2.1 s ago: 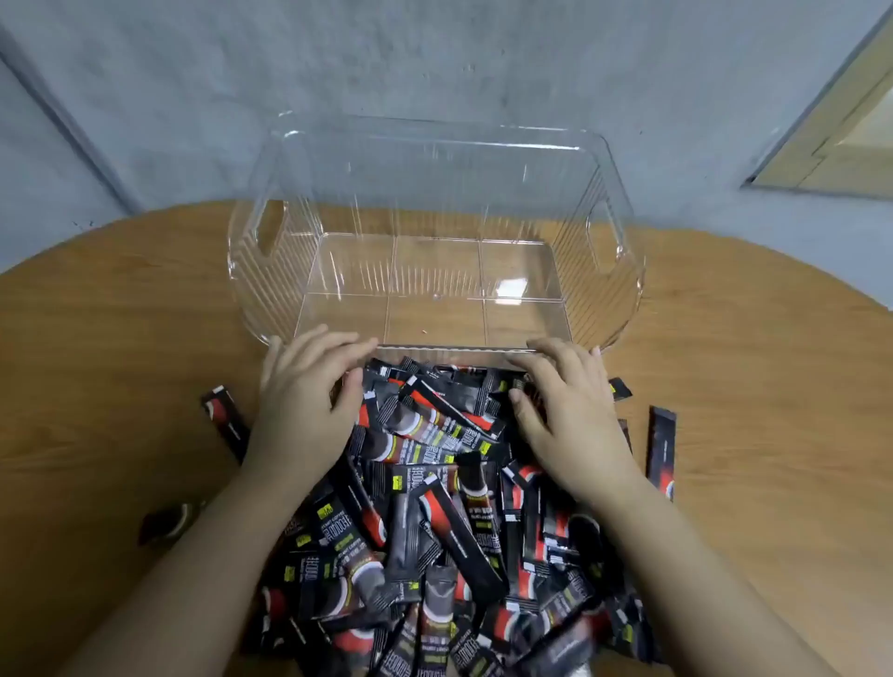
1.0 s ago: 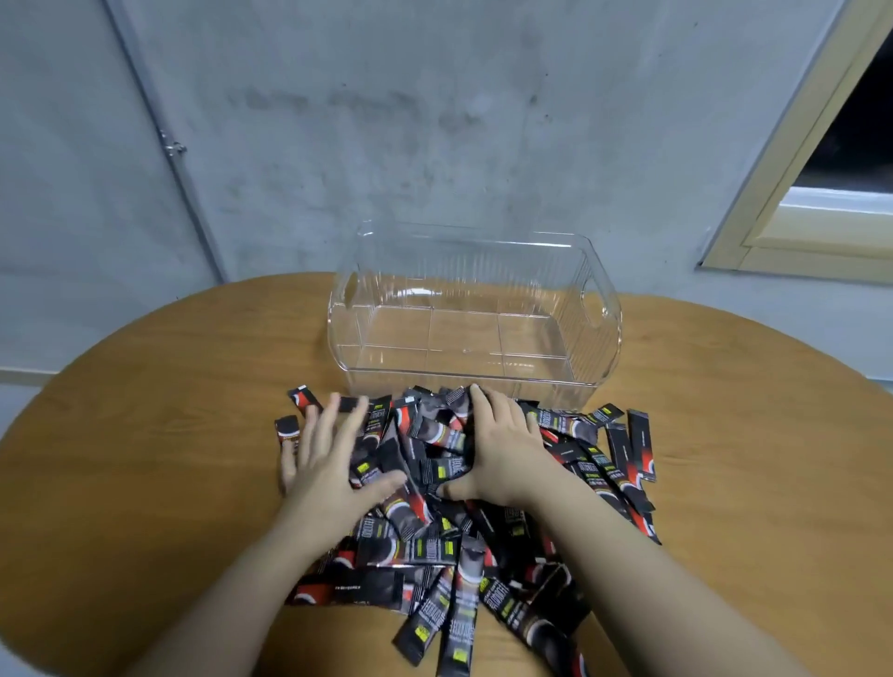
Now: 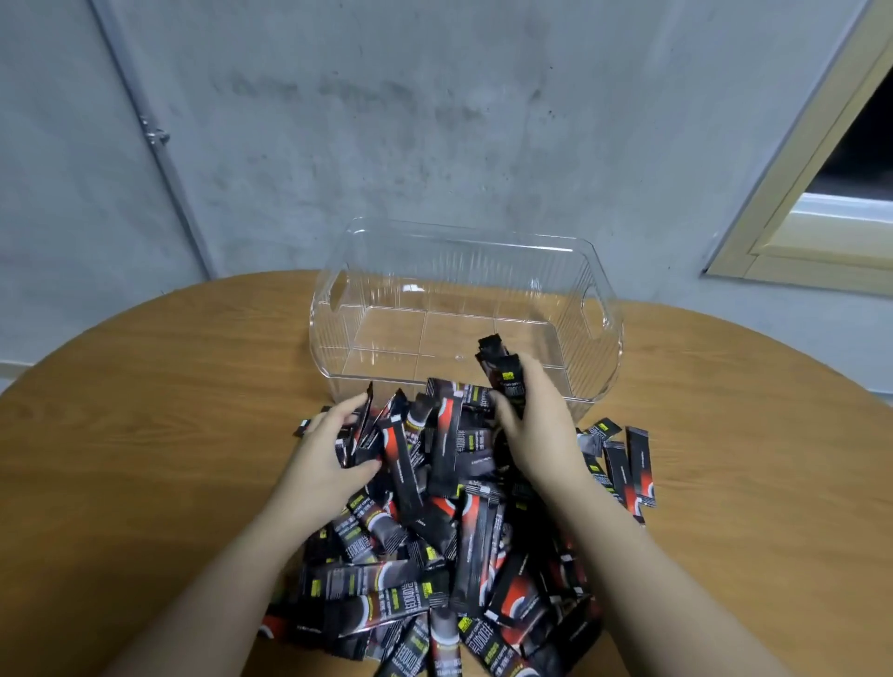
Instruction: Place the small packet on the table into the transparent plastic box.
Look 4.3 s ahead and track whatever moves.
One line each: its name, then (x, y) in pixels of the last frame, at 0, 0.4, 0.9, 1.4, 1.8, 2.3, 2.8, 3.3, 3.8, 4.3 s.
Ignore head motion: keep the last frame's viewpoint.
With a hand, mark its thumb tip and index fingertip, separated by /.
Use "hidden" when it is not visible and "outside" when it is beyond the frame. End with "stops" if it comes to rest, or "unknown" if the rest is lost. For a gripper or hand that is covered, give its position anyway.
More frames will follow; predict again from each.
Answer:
bunch of black and red packets: (446, 516) (453, 504) (462, 495) (457, 534) (460, 539) (464, 537) (465, 541) (463, 520) (463, 532) (461, 536)
left hand: (377, 461)/(370, 391) (369, 414)/(379, 371) (433, 319)/(421, 293) (388, 564)/(387, 455) (421, 591)/(400, 450) (412, 518)/(414, 466) (382, 448)/(398, 445) (405, 317)/(427, 304) (427, 356)/(442, 316) (413, 626)/(429, 496)
right hand: (493, 389)/(500, 354) (542, 330)/(561, 302) (531, 323)/(539, 315) (557, 534)/(584, 469) (513, 513)/(600, 454) (558, 493)/(596, 447) (582, 483)/(598, 428) (544, 399)/(555, 350) (522, 389)/(548, 345) (519, 655)/(536, 498)

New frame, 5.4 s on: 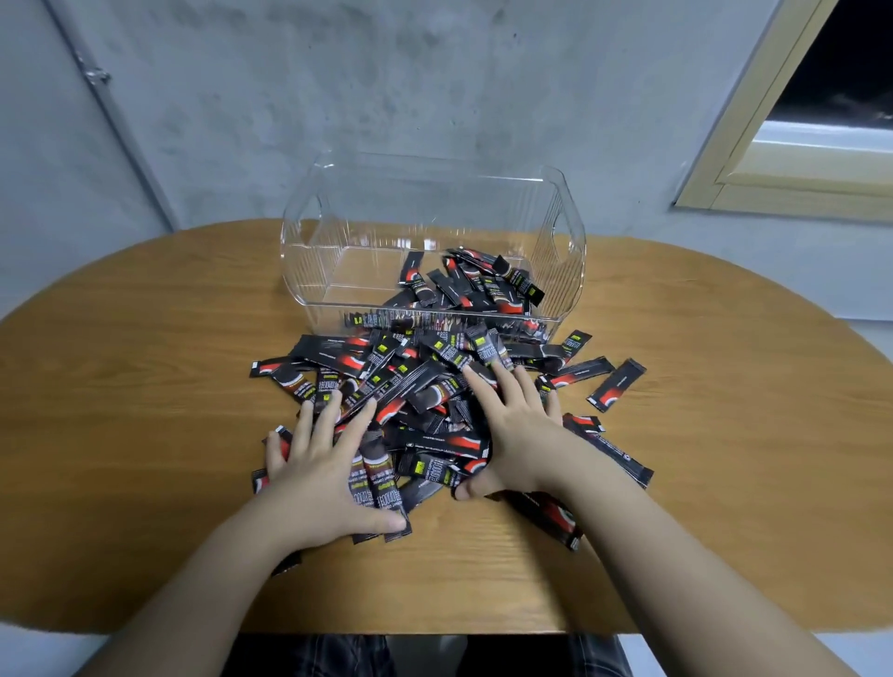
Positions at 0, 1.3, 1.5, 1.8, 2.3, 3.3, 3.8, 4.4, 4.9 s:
bunch of black and red packets: (426, 419) (437, 360) (440, 374) (431, 406) (412, 393) (420, 310) (457, 379) (454, 410) (453, 403)
left hand: (409, 517)/(372, 390) (376, 257)/(373, 228) (412, 237)/(383, 203) (402, 334)/(391, 279) (386, 446)/(359, 354) (330, 305)/(352, 270) (417, 270)/(411, 216) (355, 455)/(328, 383) (402, 459)/(351, 390)
right hand: (454, 496)/(462, 362) (489, 299)/(489, 289) (461, 270)/(505, 225) (457, 360)/(472, 308) (408, 440)/(421, 337) (476, 317)/(464, 269) (480, 248)/(527, 200) (530, 508)/(548, 400) (494, 516)/(535, 390)

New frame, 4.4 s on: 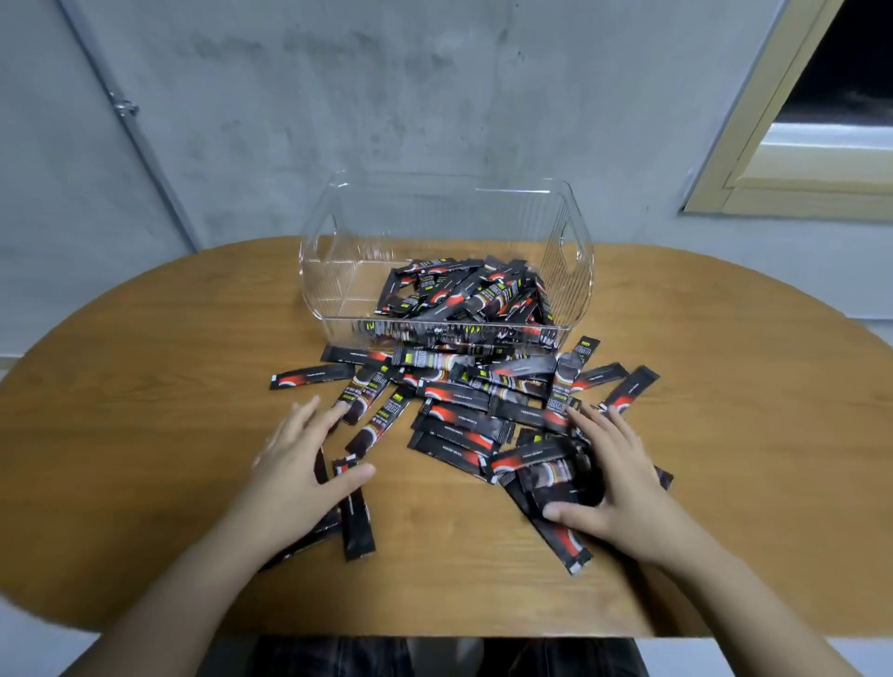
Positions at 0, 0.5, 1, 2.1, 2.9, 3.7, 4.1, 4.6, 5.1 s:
bunch of black and red packets: (467, 419) (466, 412) (448, 412) (435, 346) (456, 397) (463, 417) (458, 409) (454, 402) (449, 328)
left hand: (373, 463)/(346, 394) (418, 467)/(368, 401) (410, 516)/(388, 421) (366, 280)/(372, 253) (383, 373)/(355, 342) (397, 426)/(346, 356) (451, 461)/(436, 358) (384, 410)/(418, 376) (373, 341)/(382, 314)
right hand: (544, 514)/(560, 408) (509, 522)/(546, 398) (491, 479)/(506, 390) (475, 303)/(481, 294) (578, 365)/(574, 335) (532, 431)/(579, 367) (461, 455)/(498, 356) (490, 411)/(503, 379) (497, 338)/(496, 321)

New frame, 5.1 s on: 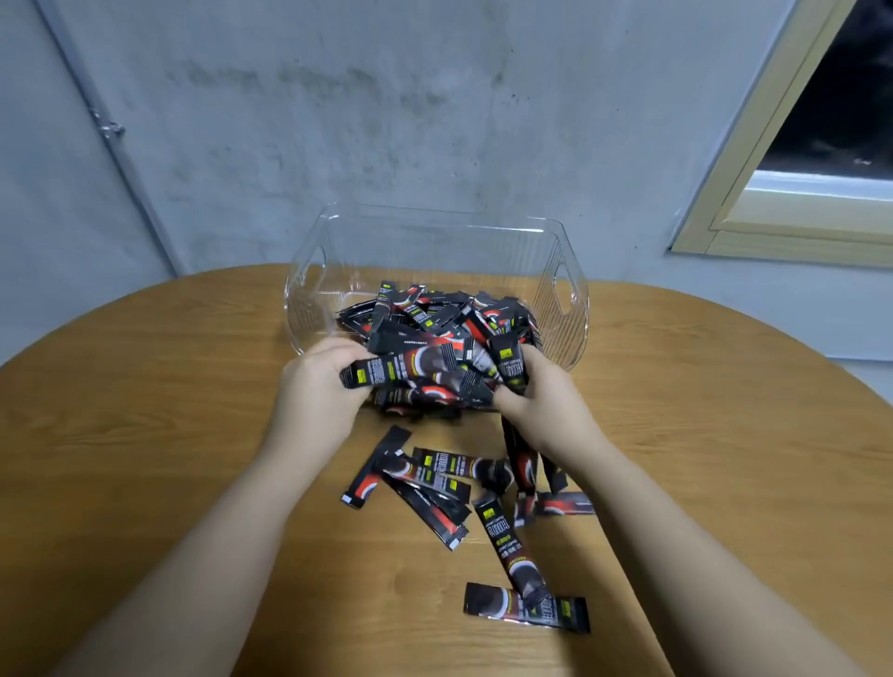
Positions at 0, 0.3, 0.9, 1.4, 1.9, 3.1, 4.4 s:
bunch of black and red packets: (440, 370) (443, 302) (456, 456) (481, 471) (460, 460) (432, 320) (437, 474)
left hand: (360, 384)/(370, 356) (386, 292)/(384, 264) (430, 496)/(406, 403) (469, 463)/(442, 402) (456, 483)/(446, 424) (411, 344)/(388, 290) (450, 551)/(375, 483)
right hand: (490, 385)/(490, 367) (482, 277)/(484, 278) (512, 543)/(524, 435) (489, 553)/(504, 418) (468, 475)/(461, 414) (451, 319)/(474, 275) (493, 548)/(550, 487)

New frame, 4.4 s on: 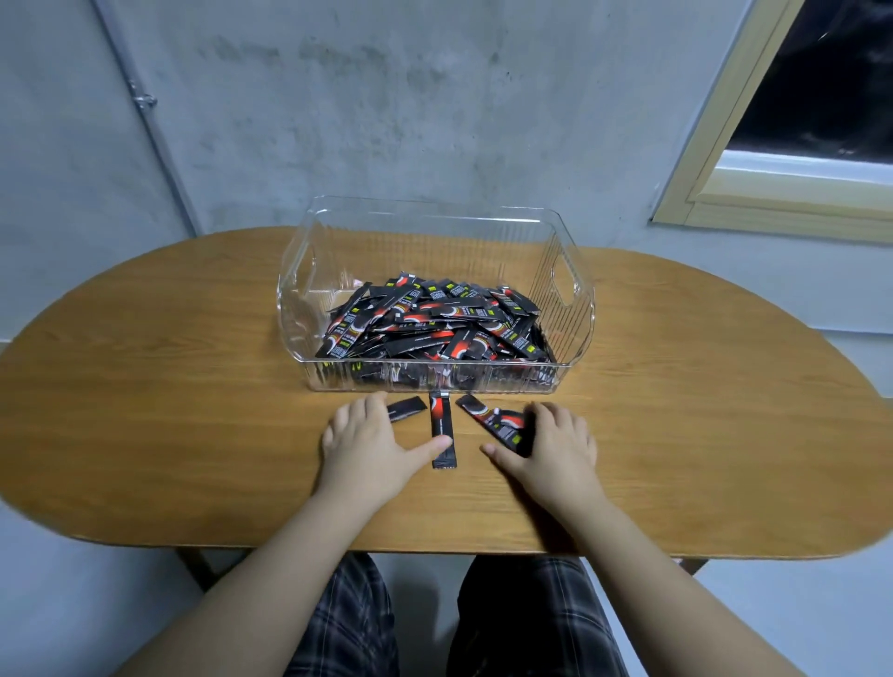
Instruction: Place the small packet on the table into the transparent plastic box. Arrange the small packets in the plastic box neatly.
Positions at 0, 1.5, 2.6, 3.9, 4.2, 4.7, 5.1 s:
transparent plastic box: (435, 296) (439, 318) (437, 372) stops
bunch of black and red packets: (435, 332) (435, 332) (435, 401) (466, 412) (471, 416) (461, 418) (452, 422)
left hand: (446, 433)/(385, 388) (398, 399)/(389, 407) (408, 405)/(375, 355) (462, 394)/(459, 348) (480, 395)/(473, 352) (452, 385)/(448, 370) (430, 377)/(436, 343)
right hand: (482, 438)/(532, 398) (492, 409)/(497, 405) (439, 449)/(435, 379) (505, 385)/(495, 360) (508, 390)/(500, 364) (446, 380)/(437, 371) (445, 389)/(439, 383)

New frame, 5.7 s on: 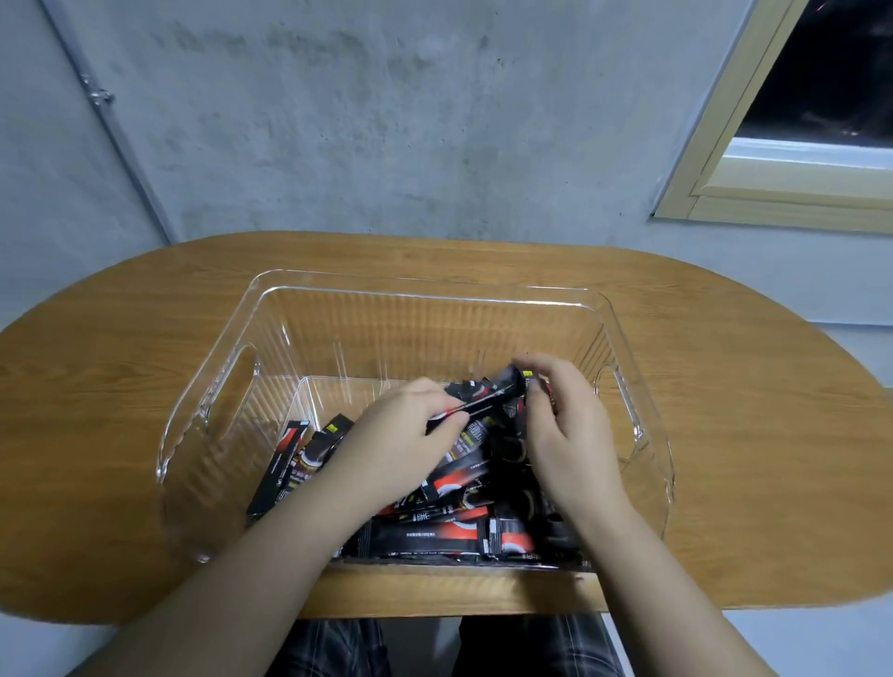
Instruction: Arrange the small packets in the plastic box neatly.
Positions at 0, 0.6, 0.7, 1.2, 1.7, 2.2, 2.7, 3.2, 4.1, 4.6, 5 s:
bunch of black and red packets: (453, 468) (442, 465) (441, 466) (447, 463) (439, 462) (483, 463) (471, 473) (470, 471) (462, 466) stops
left hand: (464, 405)/(468, 408) (390, 453)/(341, 393) (407, 456)/(360, 392) (407, 472)/(375, 436) (386, 422)/(370, 427) (518, 479)/(502, 470) (460, 455)/(448, 397) (466, 525)/(420, 424) (518, 488)/(505, 446) (416, 502)/(385, 445) (433, 492)/(433, 439)
right hand: (533, 381)/(508, 357) (490, 441)/(484, 441) (491, 440)/(485, 440) (495, 436)/(481, 435) (522, 405)/(503, 392) (564, 391)/(536, 373) (512, 451)/(514, 441) (516, 444)/(514, 416) (505, 426)/(510, 417) (504, 445)/(486, 438) (456, 493)/(459, 454)

